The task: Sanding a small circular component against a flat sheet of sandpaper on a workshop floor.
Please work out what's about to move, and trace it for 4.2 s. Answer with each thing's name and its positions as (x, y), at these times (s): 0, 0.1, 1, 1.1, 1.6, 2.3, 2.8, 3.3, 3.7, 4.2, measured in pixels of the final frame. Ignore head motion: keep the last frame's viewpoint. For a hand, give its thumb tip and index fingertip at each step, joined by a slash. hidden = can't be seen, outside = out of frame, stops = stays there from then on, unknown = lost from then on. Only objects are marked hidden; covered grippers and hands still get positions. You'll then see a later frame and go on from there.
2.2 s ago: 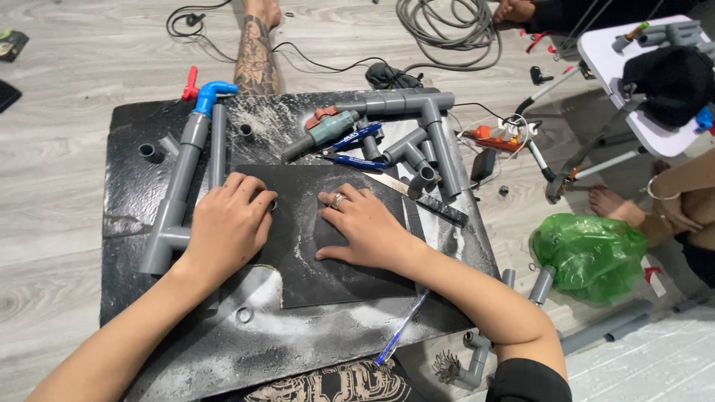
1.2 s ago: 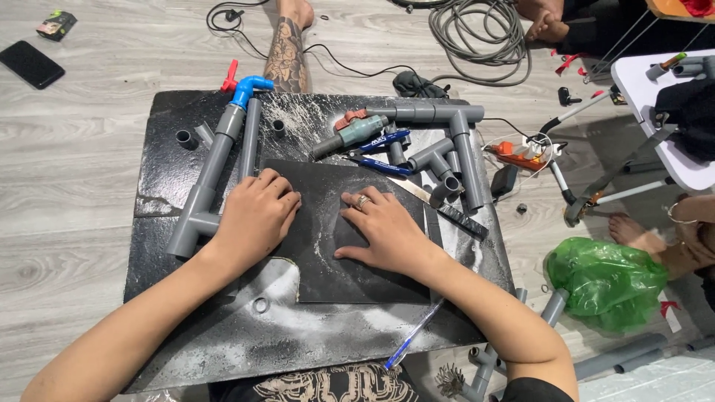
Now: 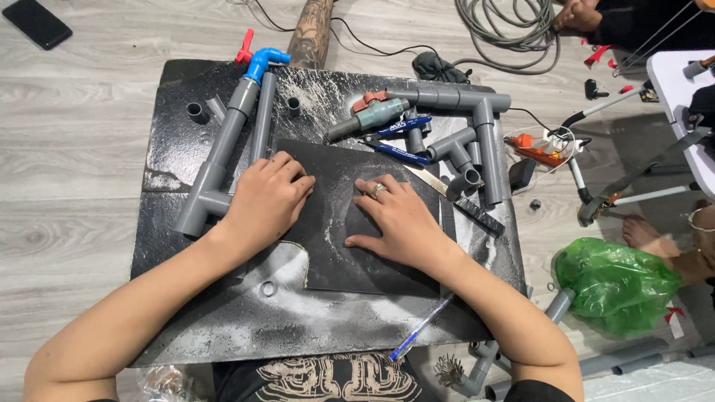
left hand: (307, 187)/(309, 182) (308, 187)/(309, 182) (306, 190)/(309, 186) (306, 191)/(309, 186) (306, 190)/(311, 187) (308, 190)/(310, 187) (309, 189)/(311, 185) (314, 90)/(328, 79) (362, 42)/(324, 67) (352, 49)/(351, 27)

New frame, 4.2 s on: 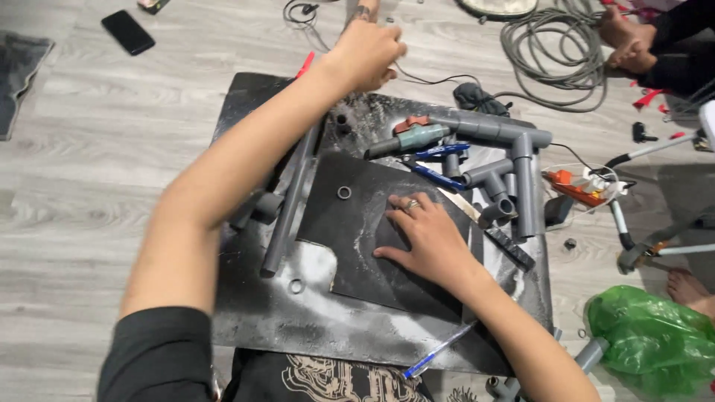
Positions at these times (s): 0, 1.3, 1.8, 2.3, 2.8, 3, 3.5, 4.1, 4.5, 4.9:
small gray PVC ring: (344, 193) (336, 200) (339, 201) (340, 201) (340, 203) (338, 208) hidden hidden hidden hidden
left hand: (391, 71)/(393, 50) (340, 199)/(333, 193) (338, 199)/(336, 194) (337, 200)/(334, 195) (337, 201)/(336, 196) (336, 207)/(335, 197) (332, 201)/(328, 200) (338, 202)/(339, 198) (341, 207)/(341, 203) (338, 207)/(340, 203)
right hand: (377, 253)/(390, 213) (370, 257)/(382, 217) (370, 256)/(382, 218) (369, 257)/(383, 218) (371, 259)/(382, 222) (352, 200)/(339, 180) (355, 224)/(334, 203) (377, 243)/(368, 215) stops

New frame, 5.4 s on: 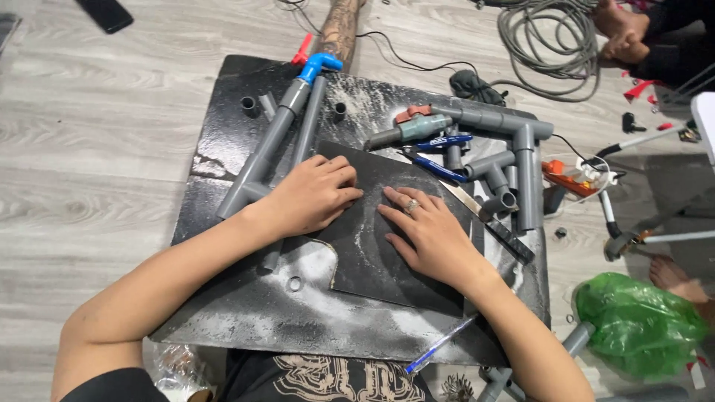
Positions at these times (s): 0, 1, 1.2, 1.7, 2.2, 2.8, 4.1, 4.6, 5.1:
left hand: (347, 201)/(349, 196) (350, 203)/(356, 192) (350, 203)/(355, 191) (353, 202)/(350, 195) (353, 202)/(351, 195) (352, 203)/(352, 195) (348, 216)/(358, 195) (352, 208)/(350, 201) (350, 220)/(350, 212)
right hand: (390, 235)/(379, 209) (526, 160)/(643, 131) (536, 158)/(657, 136) (526, 157)/(606, 127) (522, 153)/(596, 124) (459, 177)/(468, 146) (352, 187)/(293, 168) (394, 239)/(396, 214) (392, 237)/(395, 217)

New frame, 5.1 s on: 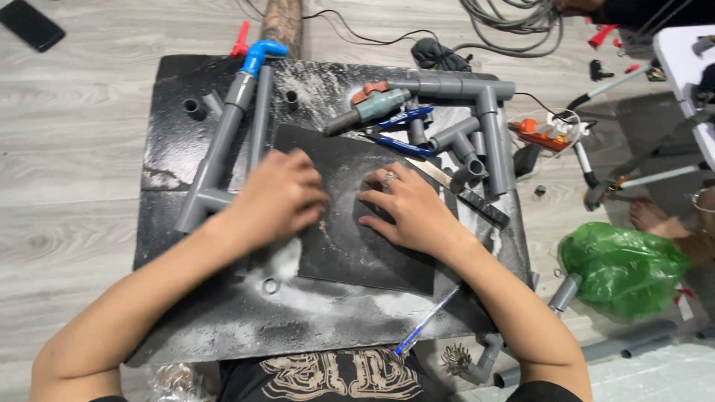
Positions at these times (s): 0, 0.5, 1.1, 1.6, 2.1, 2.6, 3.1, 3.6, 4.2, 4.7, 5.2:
left hand: (319, 208)/(318, 201) (310, 207)/(312, 195) (325, 214)/(316, 210) (326, 217)/(327, 210) (326, 220)/(326, 212) (320, 216)/(319, 209) (316, 204)/(314, 202) (309, 195)/(307, 191) (303, 186)/(302, 182) stops

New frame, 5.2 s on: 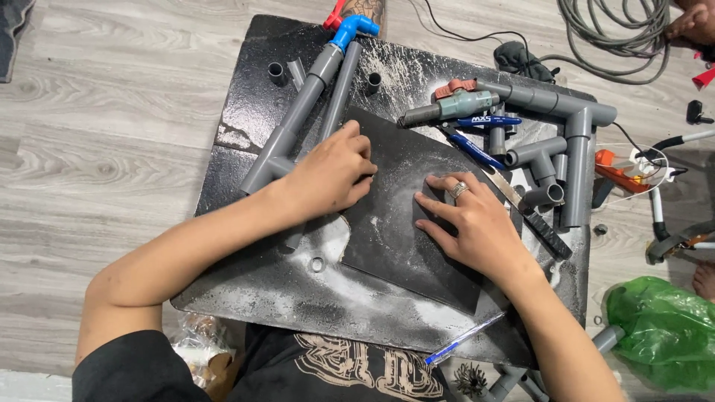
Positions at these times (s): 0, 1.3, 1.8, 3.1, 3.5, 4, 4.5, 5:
left hand: (366, 178)/(369, 170) (368, 179)/(366, 175) (364, 173)/(361, 168) (361, 171)/(361, 163) (370, 204)/(371, 200) (369, 202)/(371, 197) (368, 183)/(365, 179) (369, 167)/(366, 160)

